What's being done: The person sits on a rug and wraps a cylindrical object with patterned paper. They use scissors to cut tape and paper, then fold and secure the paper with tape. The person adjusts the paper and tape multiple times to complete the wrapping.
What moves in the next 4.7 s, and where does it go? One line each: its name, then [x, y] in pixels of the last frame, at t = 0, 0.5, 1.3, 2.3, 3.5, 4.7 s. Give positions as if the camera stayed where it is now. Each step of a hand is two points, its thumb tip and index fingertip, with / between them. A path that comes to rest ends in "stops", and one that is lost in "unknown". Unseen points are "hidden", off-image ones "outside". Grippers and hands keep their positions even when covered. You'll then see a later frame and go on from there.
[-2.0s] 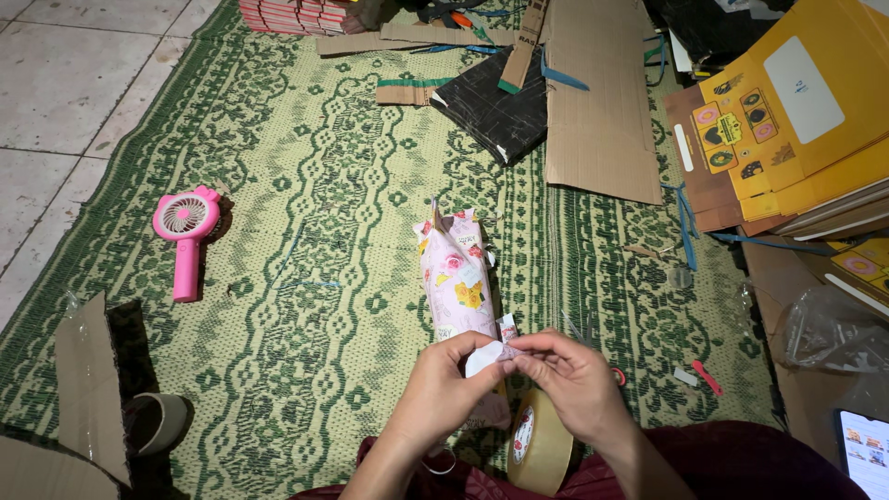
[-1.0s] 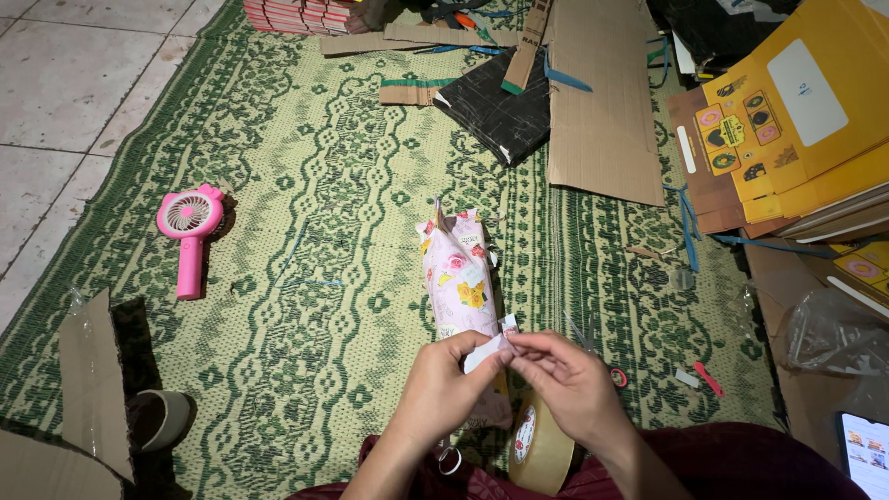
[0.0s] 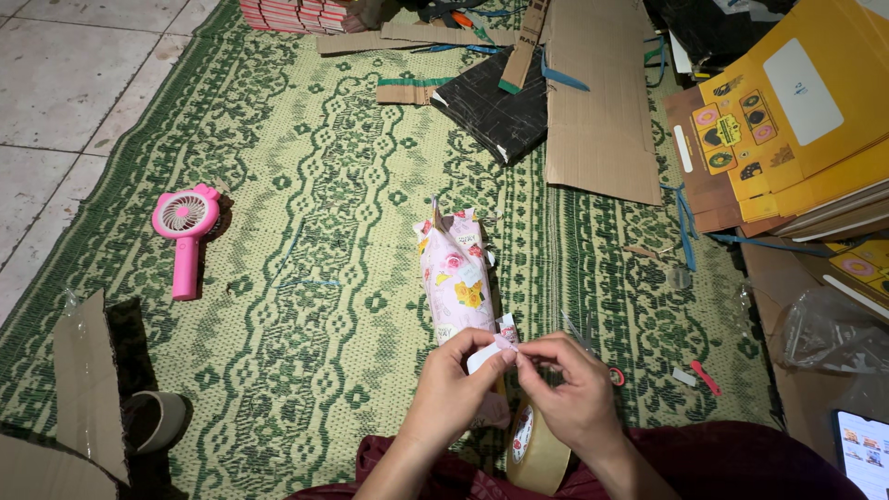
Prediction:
small folded strip of pink wrapping paper: [488, 356] [475, 353] [454, 333] [480, 342] [500, 353] [508, 350]
scissors with black and red handles: [599, 361] [599, 361] [583, 352] [513, 385] [579, 339] [579, 339]
curled white and pink paper offcut: hidden hidden [497, 338] [512, 334] [524, 252] [524, 252]
left hand: [507, 354]/[504, 349] [484, 358]/[479, 353] [466, 344]/[466, 326] [493, 352]/[489, 330] [509, 361]/[508, 353] [516, 358]/[505, 328]
right hand: [519, 362]/[520, 347] [604, 339]/[608, 311] [583, 358]/[590, 337] [537, 444]/[523, 416] [525, 360]/[515, 345] [552, 367]/[542, 353]

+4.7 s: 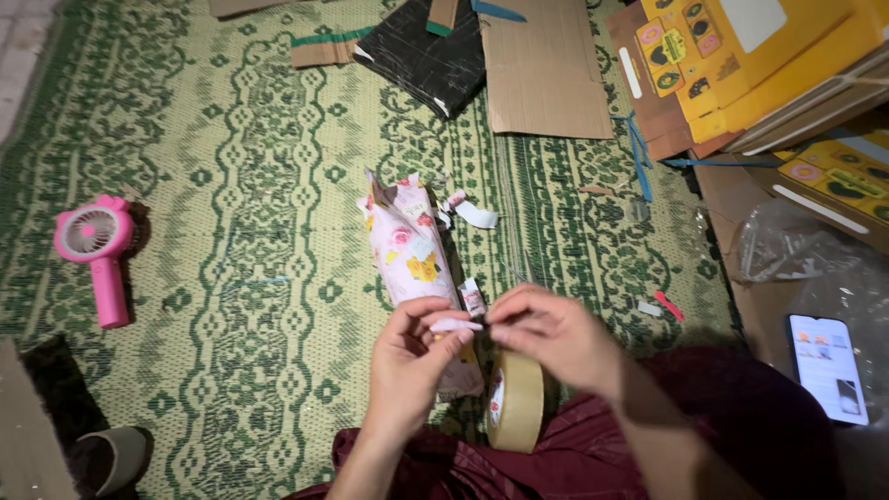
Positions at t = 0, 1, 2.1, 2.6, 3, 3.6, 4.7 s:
small folded strip of pink wrapping paper: [454, 326] [488, 340] [505, 349] stops
roll of clear packing tape: [515, 400] [511, 421] [519, 429] stops
left hand: [463, 334]/[449, 304] [503, 349]/[495, 320] [521, 354]/[509, 326] stops
right hand: [502, 337]/[491, 323] [521, 452]/[524, 417] [527, 457]/[538, 450] [533, 433]/[536, 428] [532, 440]/[536, 431] [538, 441]/[534, 426] [529, 447]/[530, 432]

